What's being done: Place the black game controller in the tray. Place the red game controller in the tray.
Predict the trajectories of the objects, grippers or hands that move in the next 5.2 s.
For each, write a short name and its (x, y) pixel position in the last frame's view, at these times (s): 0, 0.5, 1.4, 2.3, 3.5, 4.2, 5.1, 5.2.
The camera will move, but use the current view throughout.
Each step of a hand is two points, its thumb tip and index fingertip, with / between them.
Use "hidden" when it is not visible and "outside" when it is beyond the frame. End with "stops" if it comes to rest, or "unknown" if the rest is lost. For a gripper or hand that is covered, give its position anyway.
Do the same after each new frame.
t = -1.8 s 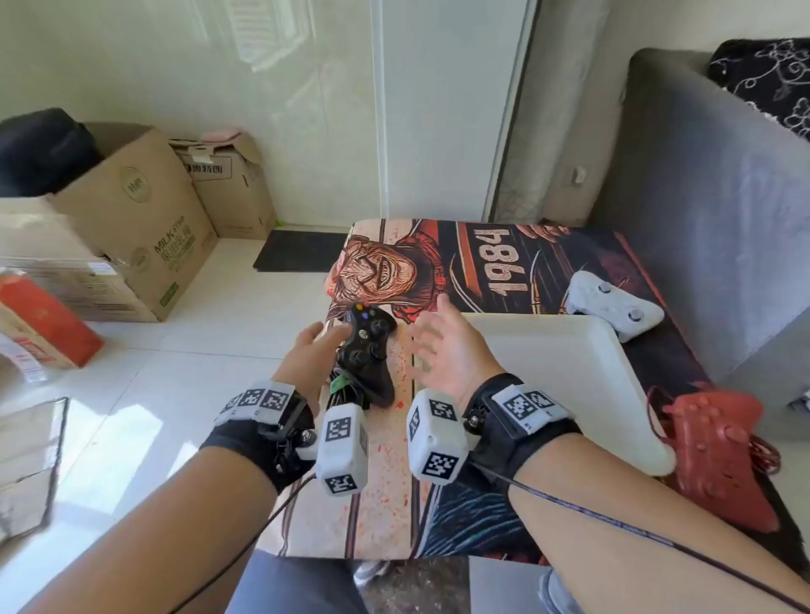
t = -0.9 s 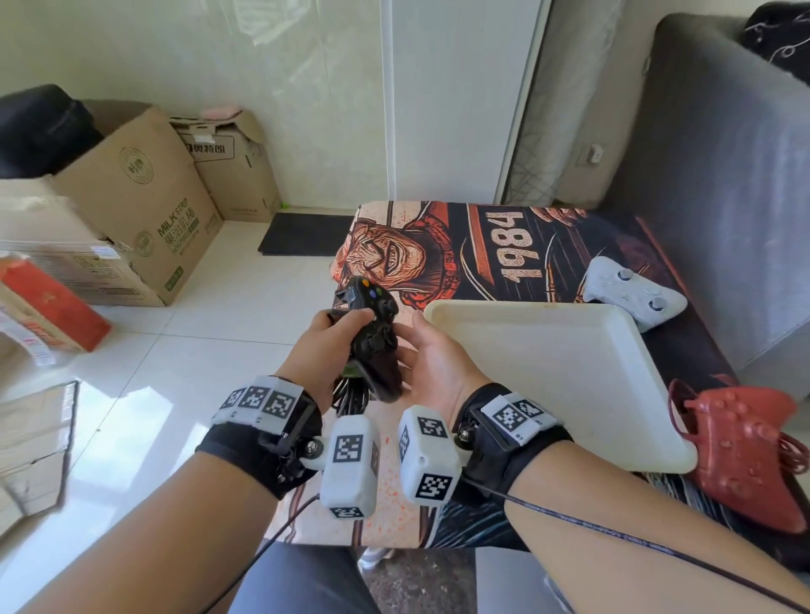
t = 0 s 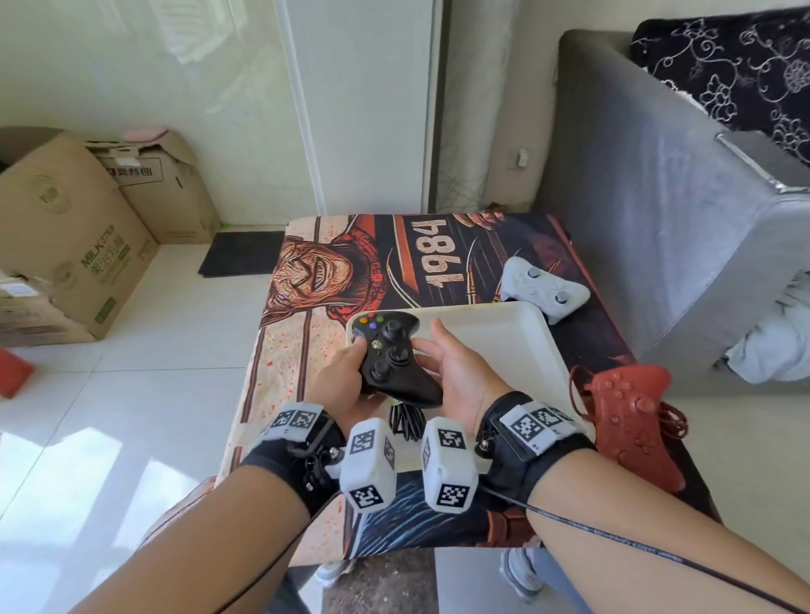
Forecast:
black game controller: (394, 357) (398, 363) (387, 365) (387, 364) (358, 347) stops
red game controller: (632, 419) (632, 419) (632, 419) (632, 419) (628, 419) (622, 428) (543, 378) (518, 371)
left hand: (364, 337)/(376, 348) (371, 334)/(376, 356) (351, 351)/(361, 351) (351, 343)/(353, 342) (602, 383)/(592, 402) (609, 402)/(616, 421) (521, 356)/(533, 363) (497, 348)/(507, 357)
right hand: (430, 319)/(398, 343) (431, 325)/(401, 350) (404, 360)/(401, 352) (415, 371)/(417, 350) (691, 363)/(665, 381) (662, 397)/(645, 411) (595, 364)/(586, 359) (566, 361)/(553, 349)

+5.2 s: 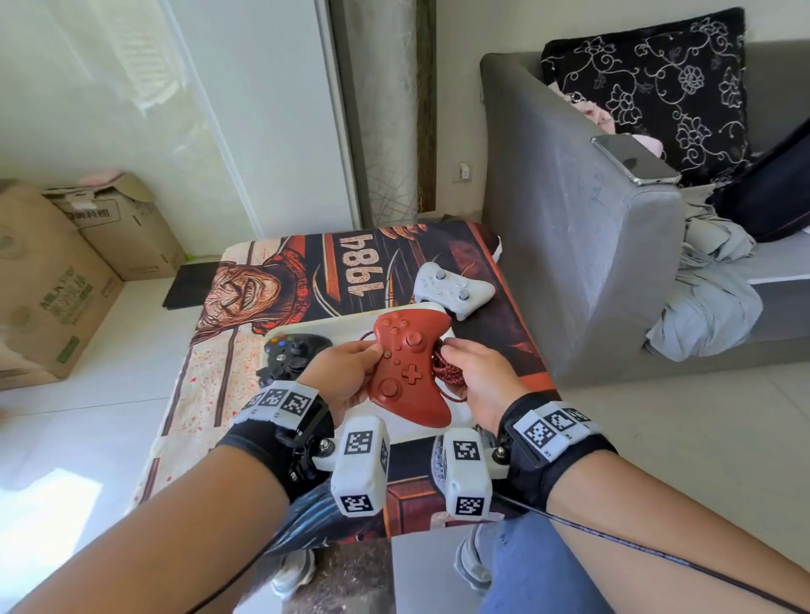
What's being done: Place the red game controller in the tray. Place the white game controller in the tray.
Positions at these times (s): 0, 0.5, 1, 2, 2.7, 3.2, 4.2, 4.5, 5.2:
red game controller: (409, 363) (346, 358) (357, 361) (351, 363) (367, 366) (359, 367) (377, 364) stops
left hand: (379, 343)/(392, 350) (327, 335)/(335, 344) (338, 337)/(331, 358) (339, 344)/(319, 335) (348, 354)/(333, 346) (345, 351)/(336, 344) (418, 261)/(414, 270) (420, 247)/(426, 267) (425, 250)/(427, 277)
right hand: (442, 349)/(435, 340) (382, 358)/(384, 336) (392, 360)/(389, 357) (396, 378)/(387, 358) (405, 378)/(383, 364) (386, 371)/(368, 362) (470, 295)/(460, 290) (487, 278)/(483, 273) (487, 282)/(488, 279)

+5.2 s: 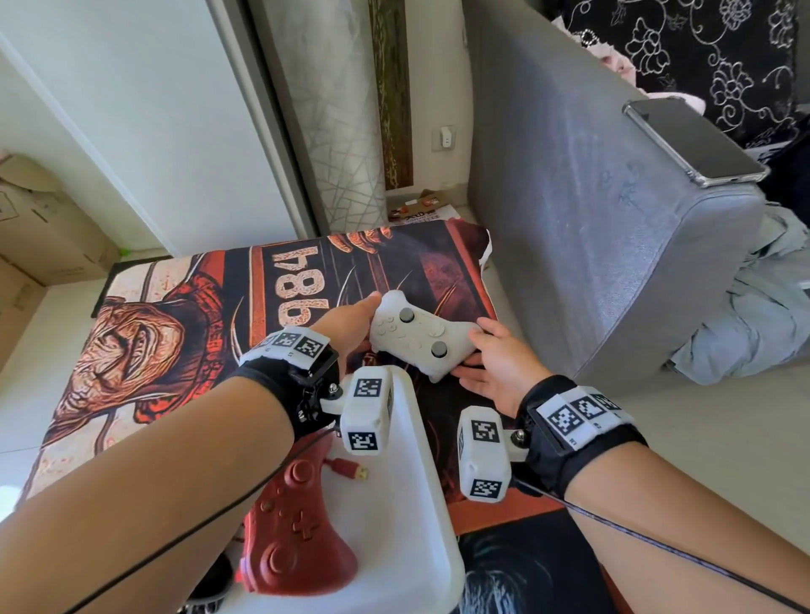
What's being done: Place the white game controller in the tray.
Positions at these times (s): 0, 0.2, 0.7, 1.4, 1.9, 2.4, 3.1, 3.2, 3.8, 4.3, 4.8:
black game controller: (131, 523) (131, 523) (131, 523) (131, 523) (131, 523) (131, 523) (131, 523) (131, 523) (143, 542) (59, 469) (56, 347)
red game controller: (291, 516) (291, 516) (291, 516) (291, 516) (291, 516) (291, 516) (291, 516) (291, 516) (264, 535) (192, 462) (168, 343)
white game controller: (420, 335) (417, 327) (395, 353) (376, 478) (369, 488) (362, 511) (372, 490) (372, 490) (371, 486) (304, 431) (252, 328)
white plastic tray: (323, 513) (323, 513) (323, 513) (323, 513) (323, 513) (323, 513) (283, 512) (284, 511) (282, 510) (215, 450) (177, 347)
left hand: (380, 289)/(386, 320) (380, 286)/(379, 306) (359, 329)/(358, 312) (352, 473)/(337, 434) (323, 474)/(332, 478) (184, 460)/(201, 461) (71, 531)/(124, 532) (84, 533)/(125, 559) (52, 532)/(106, 523) outside/(47, 450) outside/(18, 336)
right hand: (471, 330)/(473, 318) (466, 328)/(468, 318) (438, 370)/(425, 372) (401, 559)/(392, 492) (385, 561)/(378, 505) (373, 482)/(390, 469) (392, 471)/(441, 462) (391, 470)/(434, 472) (426, 466)/(421, 476) (349, 412)/(338, 432) (290, 304)/(284, 319)

